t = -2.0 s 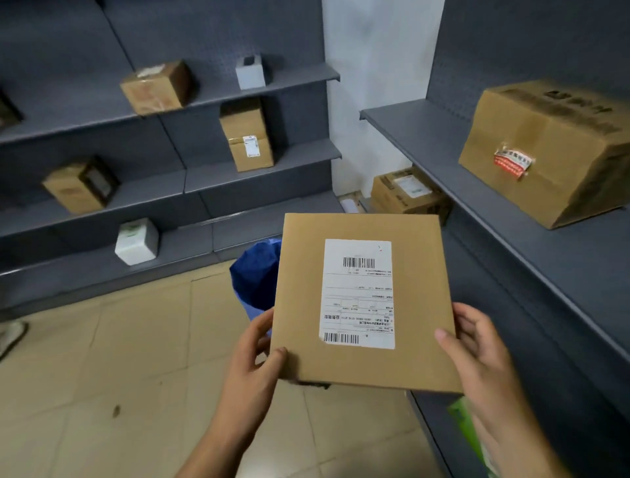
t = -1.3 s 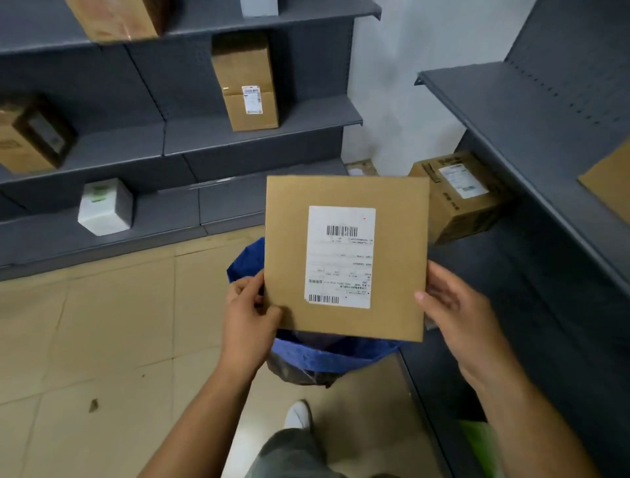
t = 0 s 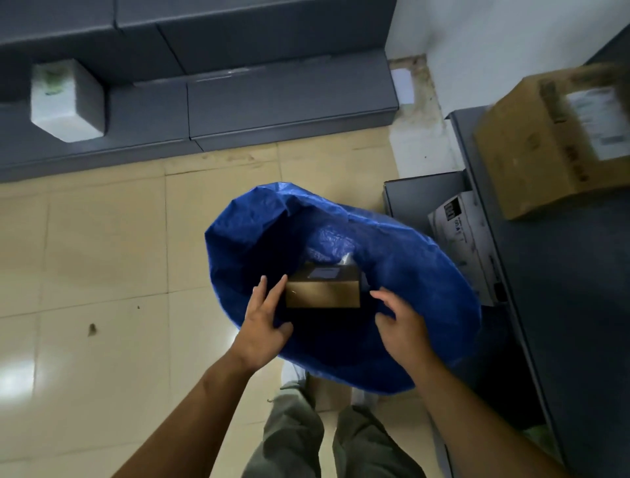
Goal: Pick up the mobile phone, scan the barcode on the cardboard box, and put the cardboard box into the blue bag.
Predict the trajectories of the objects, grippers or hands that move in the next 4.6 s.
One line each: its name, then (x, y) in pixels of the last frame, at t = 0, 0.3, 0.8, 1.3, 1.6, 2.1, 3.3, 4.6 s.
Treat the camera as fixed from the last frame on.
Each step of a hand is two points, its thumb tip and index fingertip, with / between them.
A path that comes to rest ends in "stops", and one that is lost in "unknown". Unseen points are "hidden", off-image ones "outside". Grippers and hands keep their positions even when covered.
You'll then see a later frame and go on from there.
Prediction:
left hand: (287, 326)/(286, 275) (321, 343)/(313, 281) outside/(536, 389) unknown
right hand: (379, 315)/(370, 293) (391, 319)/(399, 284) outside unknown

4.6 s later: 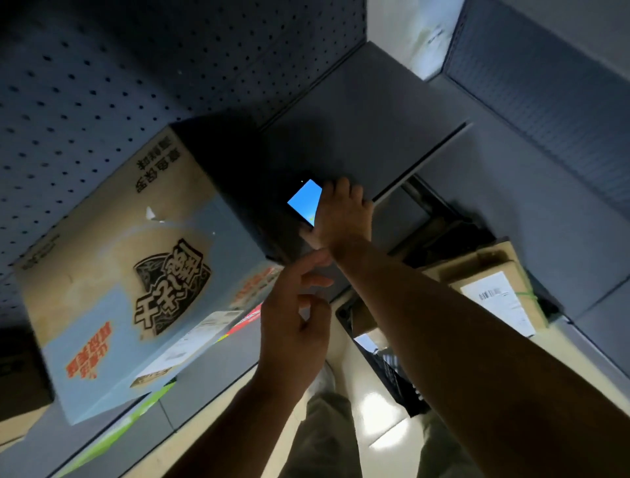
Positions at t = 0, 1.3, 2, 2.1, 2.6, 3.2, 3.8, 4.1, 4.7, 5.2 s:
small cardboard box with green edges: (498, 301) (490, 304) (482, 314) (476, 317) (488, 307) hidden hidden hidden hidden hidden
black mobile phone with blue screen: (310, 204) (536, 353) (520, 346) (519, 345) (566, 328) hidden hidden hidden hidden hidden
left hand: (319, 298)/(326, 257) (483, 300)/(447, 283) (465, 317)/(438, 302) (463, 321)/(439, 305) (470, 335)/(451, 330) unknown
right hand: (301, 230)/(330, 190) (532, 369)/(569, 352) (511, 359)/(541, 340) (511, 359)/(540, 338) (562, 373)/(606, 314) unknown

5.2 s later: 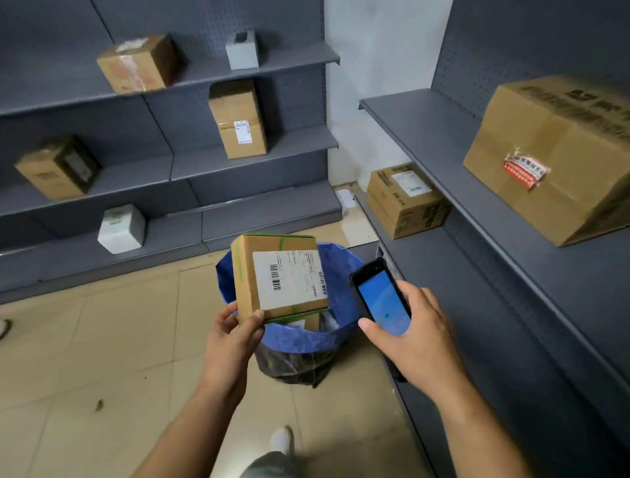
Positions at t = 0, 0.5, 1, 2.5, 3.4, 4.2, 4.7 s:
small cardboard box with green edges: (281, 277) (256, 259) (279, 245) hidden hidden hidden hidden
black mobile phone with blue screen: (384, 301) (313, 258) (323, 277) hidden hidden hidden hidden
left hand: (259, 315)/(247, 304) (235, 269)/(235, 272) (245, 258)/(238, 259) unknown
right hand: (363, 323)/(391, 283) (294, 268)/(321, 259) (304, 279)/(333, 269) unknown

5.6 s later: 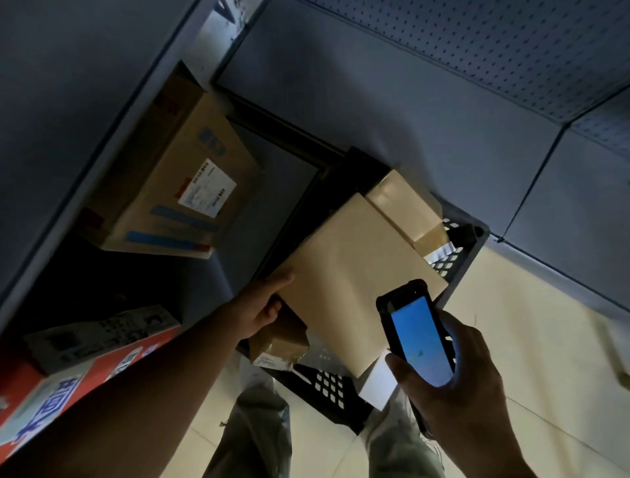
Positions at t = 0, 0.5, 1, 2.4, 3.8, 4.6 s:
larger cardboard box with torn red sticker: (352, 279) (330, 244) (336, 304) (311, 252) (276, 299) hidden
black mobile phone with blue screen: (421, 340) (509, 368) (528, 382) (383, 412) outside hidden
left hand: (297, 278)/(290, 287) (295, 329)/(247, 235) (272, 372)/(266, 303) (280, 348)/(233, 287) (206, 416)/(235, 358) unknown
right hand: (381, 367)/(426, 311) (429, 369)/(477, 307) (458, 393)/(508, 316) (365, 422)/(407, 380) outside unknown

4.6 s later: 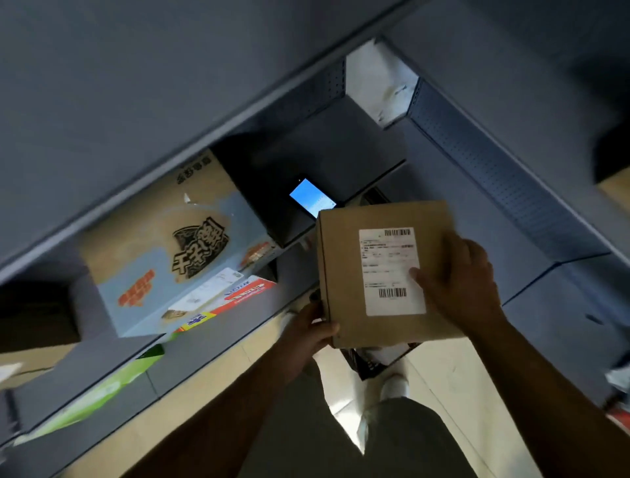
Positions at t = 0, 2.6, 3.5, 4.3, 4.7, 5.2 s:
larger cardboard box with torn red sticker: (388, 273) hidden hidden outside outside outside

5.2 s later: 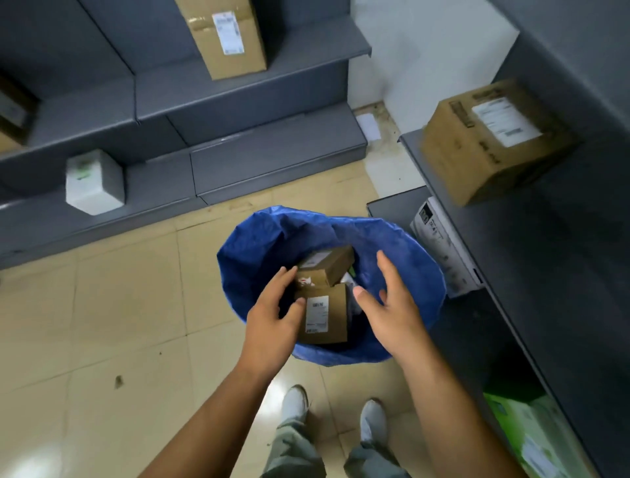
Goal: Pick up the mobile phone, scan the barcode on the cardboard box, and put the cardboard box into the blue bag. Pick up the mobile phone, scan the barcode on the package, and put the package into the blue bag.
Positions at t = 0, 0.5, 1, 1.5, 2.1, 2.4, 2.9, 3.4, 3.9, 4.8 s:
left hand: (297, 300)/(295, 267) (360, 294)/(379, 251) (433, 445)/(485, 397) unknown
right hand: (354, 285)/(379, 248) (459, 297)/(479, 239) outside/(583, 477) unknown

